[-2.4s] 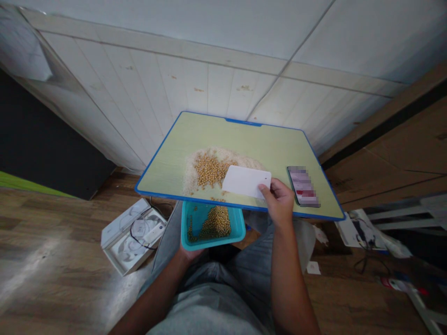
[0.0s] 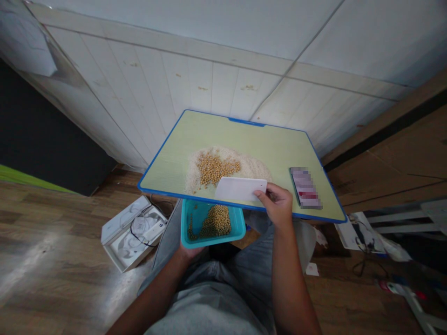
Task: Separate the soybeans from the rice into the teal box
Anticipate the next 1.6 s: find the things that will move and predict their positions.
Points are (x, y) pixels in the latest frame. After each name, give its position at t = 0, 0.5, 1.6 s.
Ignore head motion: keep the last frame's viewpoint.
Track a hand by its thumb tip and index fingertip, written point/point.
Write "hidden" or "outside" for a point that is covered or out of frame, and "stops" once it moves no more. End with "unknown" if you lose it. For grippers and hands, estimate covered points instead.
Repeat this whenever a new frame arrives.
white plastic scraper card: (242, 190) (252, 182) (246, 188)
right hand: (251, 189)/(255, 195) (261, 184)/(262, 185) (256, 188)/(257, 188)

